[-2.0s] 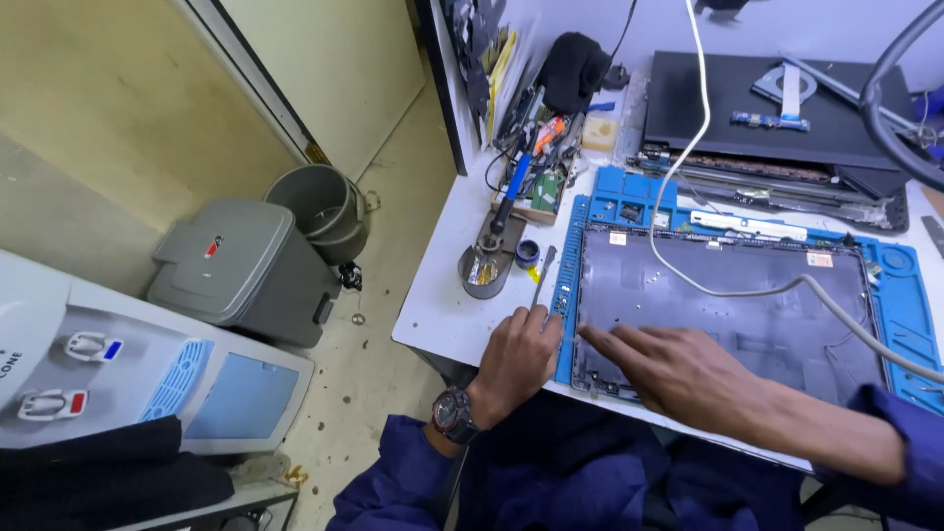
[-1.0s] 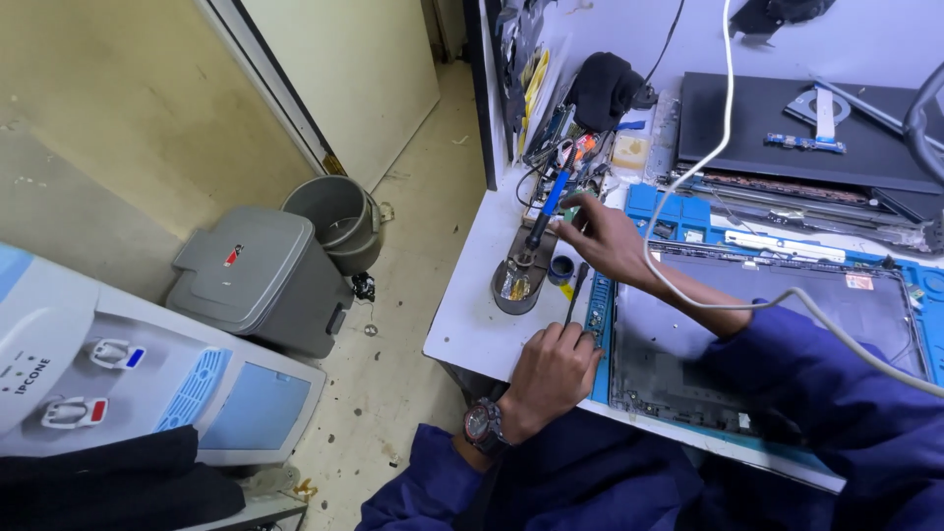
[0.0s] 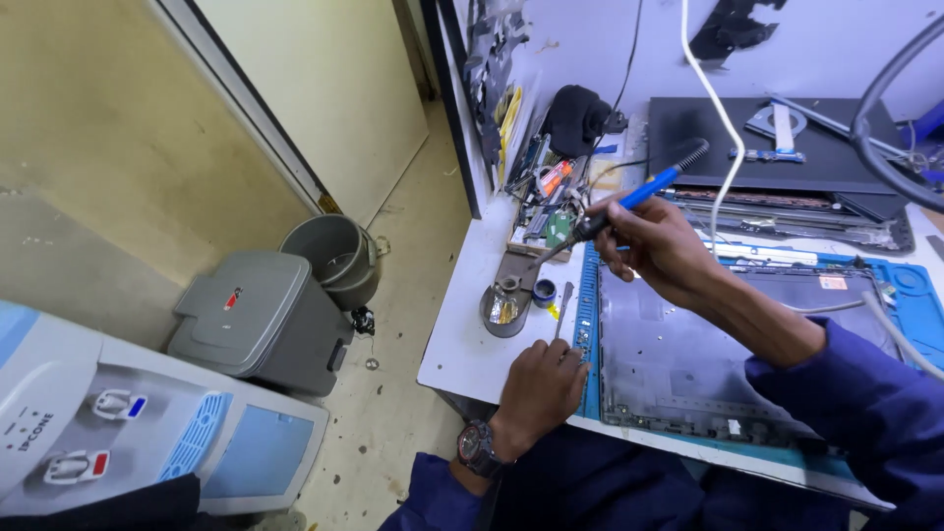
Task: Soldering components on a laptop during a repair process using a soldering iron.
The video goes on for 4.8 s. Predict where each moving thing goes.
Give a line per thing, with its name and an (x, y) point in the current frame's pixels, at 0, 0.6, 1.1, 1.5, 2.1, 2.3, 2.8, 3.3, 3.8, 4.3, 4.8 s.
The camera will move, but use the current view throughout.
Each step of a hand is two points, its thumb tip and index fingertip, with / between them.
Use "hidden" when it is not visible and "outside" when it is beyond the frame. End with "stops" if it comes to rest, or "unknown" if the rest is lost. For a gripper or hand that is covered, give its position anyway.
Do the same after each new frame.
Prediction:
blue soldering iron: (619, 208) (658, 290) (827, 355) (858, 389) (822, 383) (817, 381) (803, 380) (782, 376) (789, 381) (790, 376) (782, 378)
left hand: (587, 365)/(574, 362) outside outside (843, 435)/(820, 437) (783, 385)/(771, 368) (790, 390)/(764, 353) (788, 383)/(762, 367) (781, 391)/(762, 368) (804, 400)/(787, 379) (788, 384)/(768, 347) (791, 390)/(770, 367)
right hand: (610, 210)/(592, 217) (628, 294)/(597, 265) (820, 347)/(781, 319) (837, 393)/(819, 366) (816, 398)/(783, 378) (812, 401)/(784, 381) (802, 408)/(777, 375) (806, 410)/(805, 401) (802, 412)/(804, 403) stops

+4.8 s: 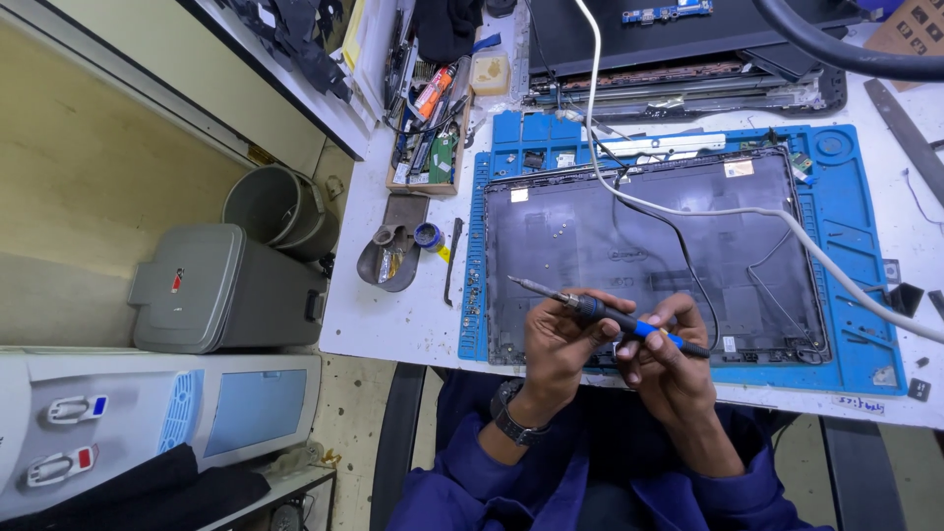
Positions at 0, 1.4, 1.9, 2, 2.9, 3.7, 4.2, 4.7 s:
blue soldering iron: (611, 316) (593, 306) (593, 310) stops
left hand: (624, 325)/(613, 298) (580, 310)/(587, 276) (596, 317)/(600, 295) (603, 319)/(604, 297) (570, 313)/(562, 273) (555, 319)/(566, 283) (562, 333)/(555, 284) (560, 319)/(561, 289)

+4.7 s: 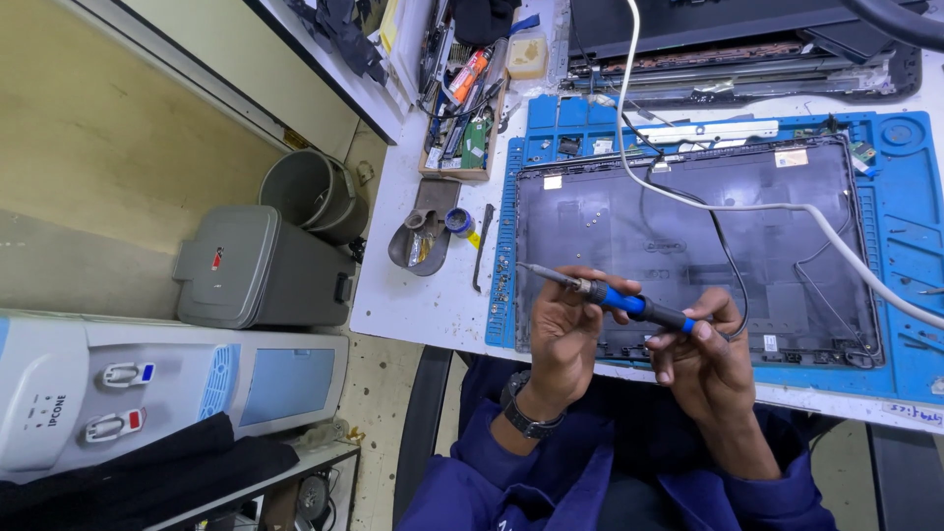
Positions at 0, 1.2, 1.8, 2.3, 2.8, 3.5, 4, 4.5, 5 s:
blue soldering iron: (627, 302) (626, 304) (627, 308) (625, 309) (623, 312) (604, 336) (634, 337) (735, 304) (687, 334)
left hand: (593, 305)/(594, 276) (594, 318)/(599, 264) (595, 311)/(585, 285) (594, 316)/(591, 280) (590, 315)/(602, 288) (557, 340)/(568, 315) (588, 345)/(597, 308) (615, 458)/(611, 441) (477, 262)/(466, 252)
right hand: (701, 326)/(695, 315) (700, 326)/(693, 315) (701, 327)/(694, 315) (699, 325)/(694, 316) (703, 330)/(695, 315) (628, 341)/(630, 314) (618, 338)/(625, 316) (707, 302)/(704, 281) (642, 330)/(655, 318)

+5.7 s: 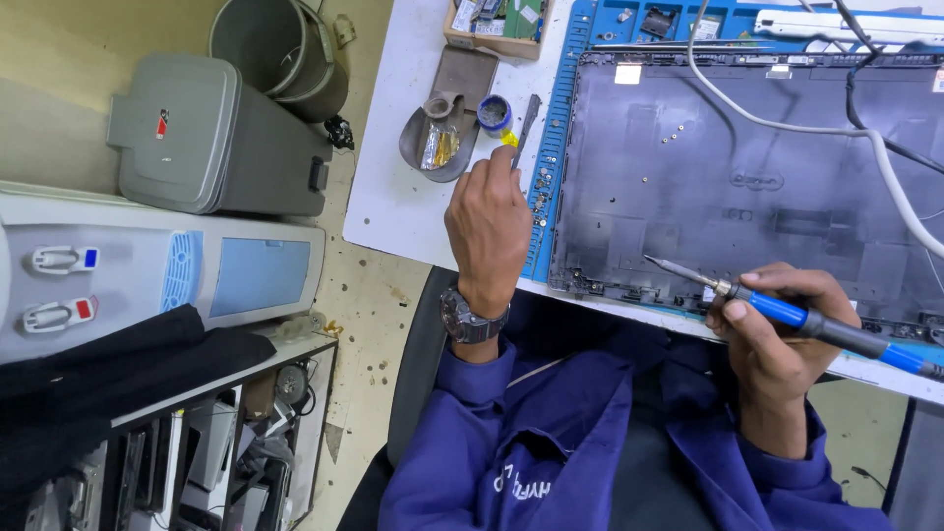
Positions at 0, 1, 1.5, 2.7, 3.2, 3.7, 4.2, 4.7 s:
blue soldering iron: (789, 316) (734, 305) (710, 294) (708, 294) (710, 301) (678, 311) (673, 312) (661, 306)
thin dark metal tweezers: (521, 145) (518, 138) (546, 128) stops
left hand: (515, 177)/(510, 153) (512, 179)/(536, 168) (565, 178)/(558, 156) (543, 180)/(562, 158) (545, 178)/(562, 157) (523, 177)/(555, 154) stops
right hand: (729, 300)/(751, 284) (675, 276)/(703, 273) (664, 265)/(692, 262) (661, 266)/(690, 265) (659, 276)/(686, 270) (629, 296)/(648, 286) (624, 295)/(645, 287) (612, 292)/(631, 280)

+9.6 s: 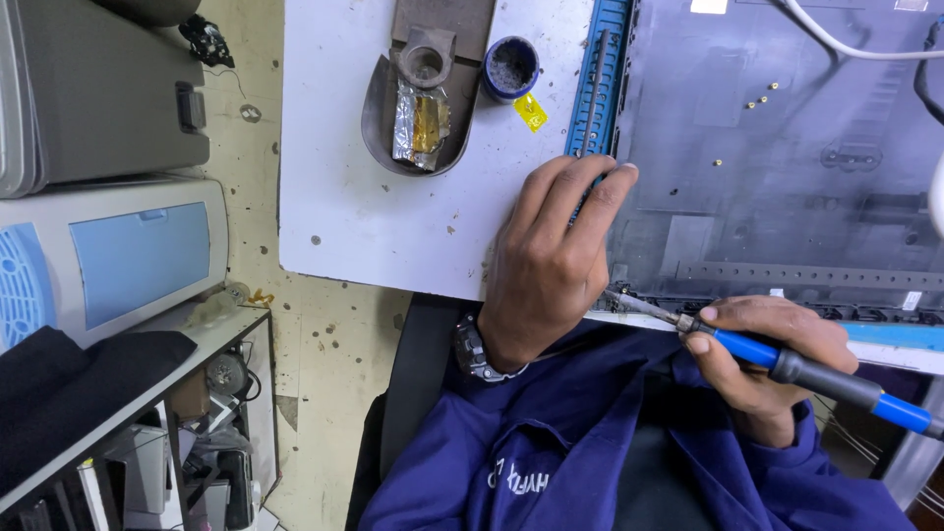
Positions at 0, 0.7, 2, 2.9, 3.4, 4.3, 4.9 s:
blue soldering iron: (769, 358) (804, 357) (787, 369) (774, 371) (772, 376) (779, 378) (766, 379)
thin dark metal tweezers: (594, 103) (590, 118) (531, 206) (529, 245) stops
left hand: (586, 199)/(629, 169) (570, 212)/(623, 177) (537, 273)/(571, 259) (505, 311)/(535, 291) stops
right hand: (688, 323)/(718, 318) (708, 339)/(753, 317) (712, 334)/(746, 327) (699, 332)/(729, 328) (701, 339)/(730, 333) (707, 337)/(735, 331) (687, 333)/(719, 329)

